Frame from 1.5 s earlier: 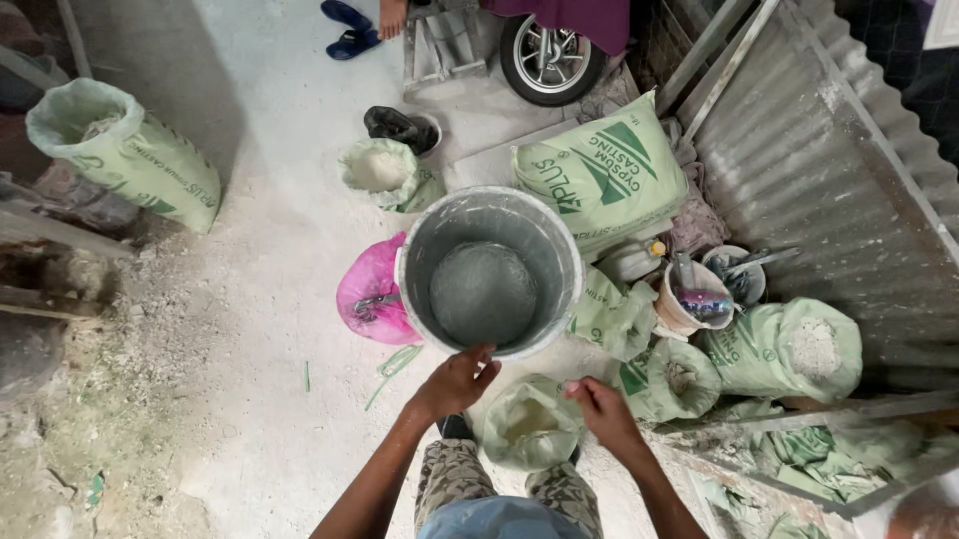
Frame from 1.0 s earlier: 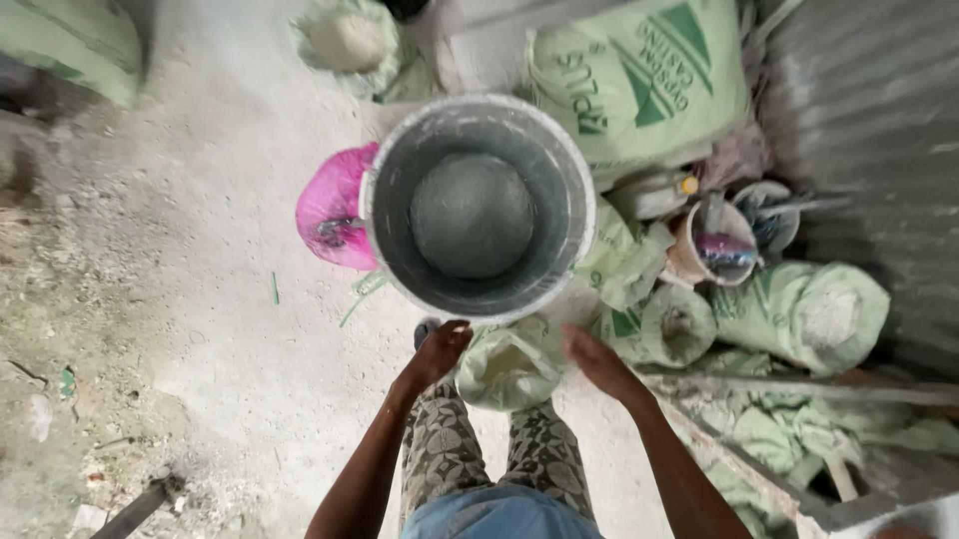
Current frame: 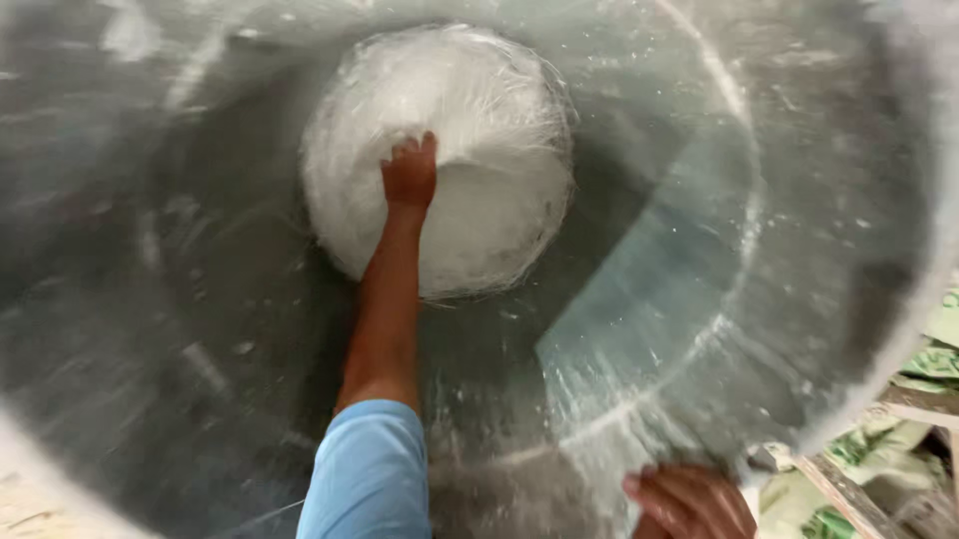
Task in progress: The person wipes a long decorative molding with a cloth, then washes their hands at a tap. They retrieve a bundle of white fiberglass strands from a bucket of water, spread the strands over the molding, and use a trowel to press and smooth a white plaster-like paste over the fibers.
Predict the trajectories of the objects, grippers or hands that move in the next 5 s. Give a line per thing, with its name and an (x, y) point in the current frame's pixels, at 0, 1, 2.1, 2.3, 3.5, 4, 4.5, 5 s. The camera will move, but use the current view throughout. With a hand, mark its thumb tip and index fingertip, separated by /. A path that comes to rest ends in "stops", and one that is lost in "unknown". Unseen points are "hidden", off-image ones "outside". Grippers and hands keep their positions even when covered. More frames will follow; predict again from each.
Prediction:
bundle of white fiberglass strands: (437, 150) outside hidden hidden hidden hidden outside outside
left hand: (427, 139)/(430, 117) (509, 300)/(525, 262) unknown
right hand: (670, 466)/(646, 447) (527, 502)/(504, 317) unknown

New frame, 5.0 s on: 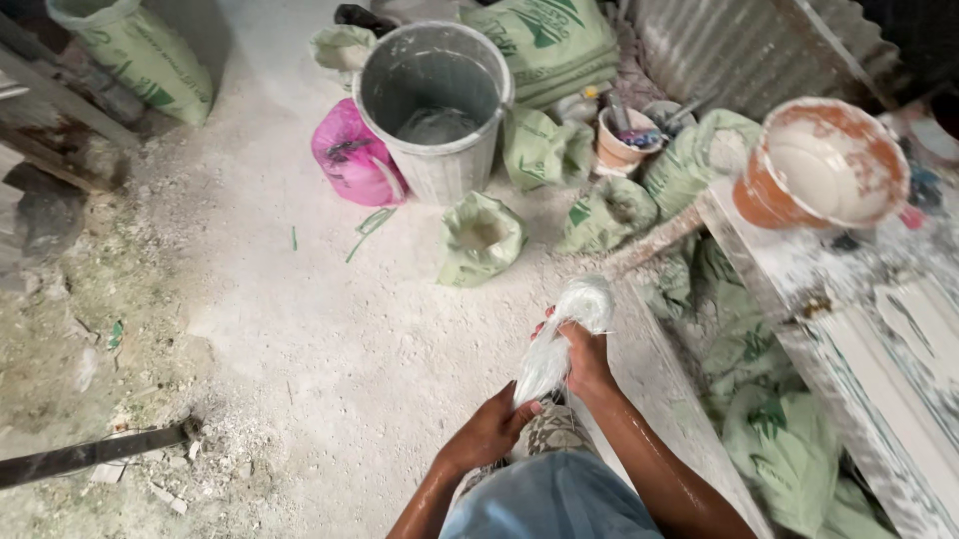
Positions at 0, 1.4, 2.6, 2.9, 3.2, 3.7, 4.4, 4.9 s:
bundle of white fiberglass strands: (559, 334) outside outside outside outside outside outside outside
left hand: (541, 399)/(538, 388) outside (932, 301)/(915, 305) (865, 273)/(861, 262) outside outside outside outside
right hand: (561, 324)/(555, 311) outside outside outside outside outside outside outside

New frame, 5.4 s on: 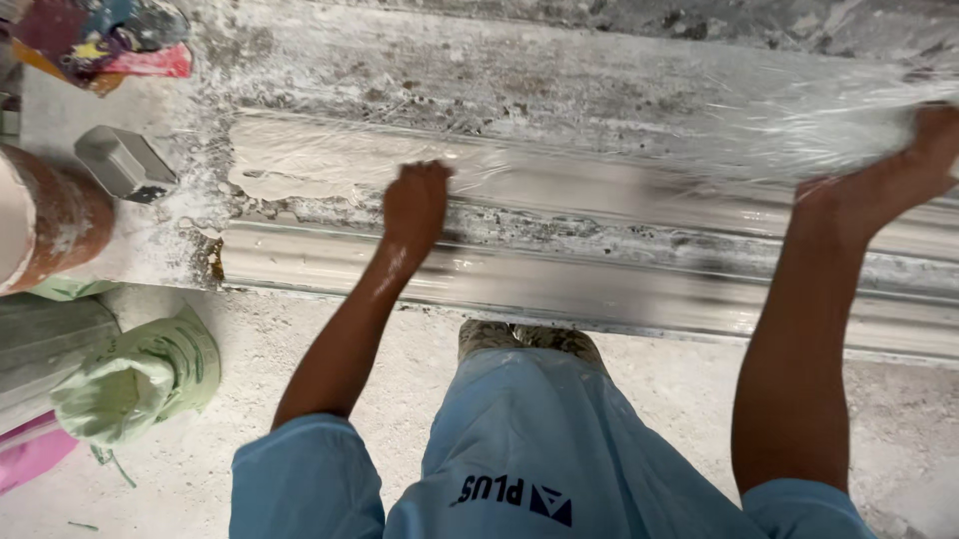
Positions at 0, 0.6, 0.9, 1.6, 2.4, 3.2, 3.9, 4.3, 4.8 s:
bundle of white fiberglass strands: (854, 127) (947, 183) (755, 195) (865, 174) outside outside (790, 239) (794, 246) (945, 238)
left hand: (437, 179)/(431, 178) (491, 187)/(496, 186) (625, 222)/(620, 213) (691, 230)/(689, 222) (597, 202)/(598, 191) (693, 197)/(672, 187) (752, 325)/(737, 329) (742, 331)/(728, 329) (821, 297)/(804, 294)
right hand: (931, 106)/(921, 86) outside (788, 180)/(801, 155) (896, 158)/(918, 131) outside outside (782, 223)/(779, 195) (789, 228)/(789, 197) outside

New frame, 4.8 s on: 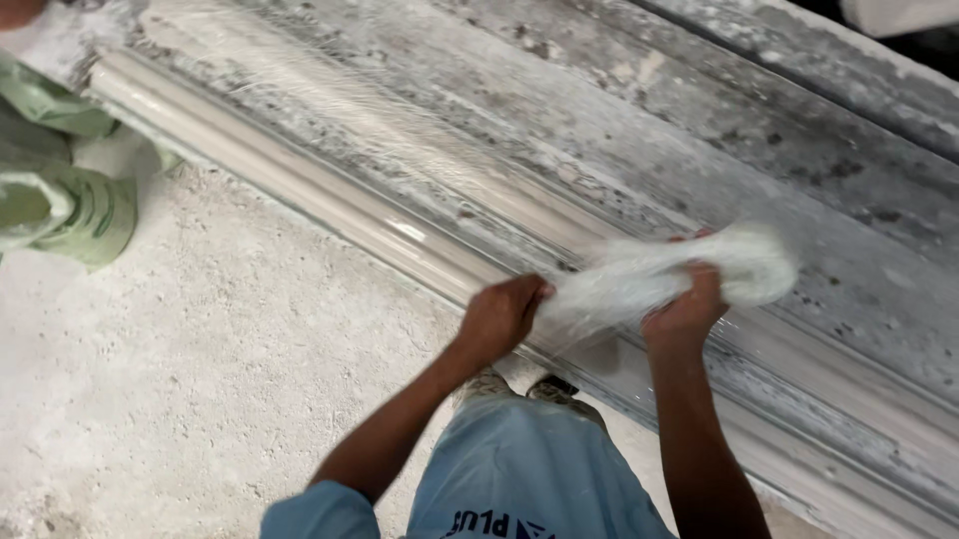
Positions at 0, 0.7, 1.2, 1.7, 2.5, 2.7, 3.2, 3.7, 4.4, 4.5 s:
bundle of white fiberglass strands: (667, 279) (749, 275) (861, 323) outside (848, 383) (937, 392) (904, 397) outside outside outside
left hand: (545, 290)/(541, 289) (636, 288)/(638, 280) (578, 233)/(566, 212) (574, 250)/(555, 235) (727, 352)/(729, 322) (748, 358)/(729, 353) (789, 389)/(788, 383) (716, 327)/(690, 293) (884, 434)/(882, 409) (931, 489)/(933, 476)
right hand: (697, 256)/(714, 229) (759, 270)/(774, 254) (918, 326)/(919, 296) outside (923, 385)/(906, 359) outside (938, 385)/(931, 369) outside outside outside

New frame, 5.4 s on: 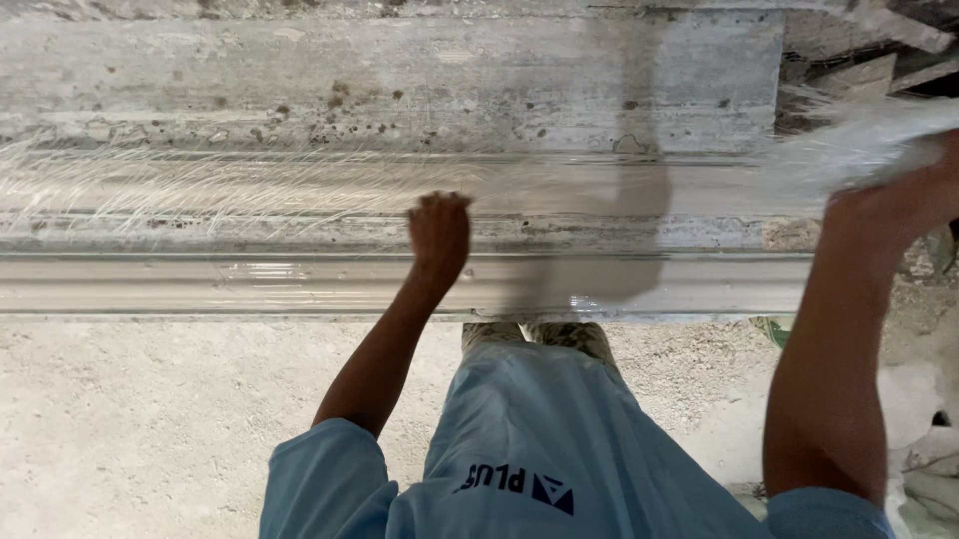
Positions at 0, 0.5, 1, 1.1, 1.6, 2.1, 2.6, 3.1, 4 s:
bundle of white fiberglass strands: (877, 147) (837, 144) (810, 166) outside (885, 157) (897, 180) outside outside outside
left hand: (453, 208)/(456, 209) (555, 214)/(560, 214) (681, 229)/(684, 218) (622, 204)/(624, 201) (726, 220)/(728, 220) (786, 243)/(780, 230) (790, 212)/(762, 191) (705, 209)/(695, 190) (749, 184)/(728, 182)
right hand: (941, 126)/(956, 107) (880, 137)/(872, 115) (835, 164)/(825, 144) outside (951, 150)/(911, 138) (900, 174)/(916, 154) outside outside outside

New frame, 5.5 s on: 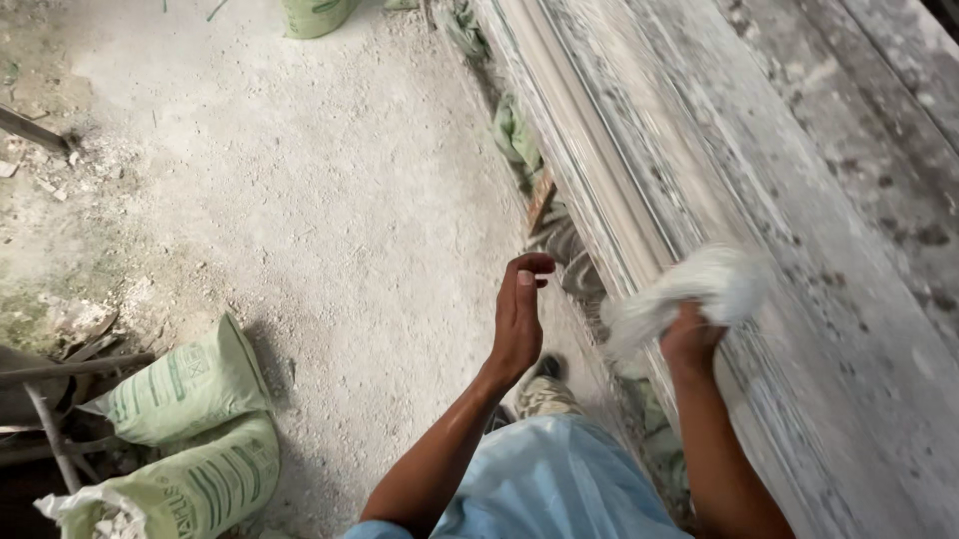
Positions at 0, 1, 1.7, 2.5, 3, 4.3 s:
bundle of white fiberglass strands: (689, 292) (480, 26) outside (554, 38) outside (566, 8)
left hand: (523, 273)/(548, 261) (420, 24)/(428, 57) outside outside outside outside
right hand: (706, 273)/(706, 263) (488, 29)/(487, 28) (532, 8)/(530, 4) (549, 37)/(561, 34) outside/(544, 21) (562, 2)/(588, 1)

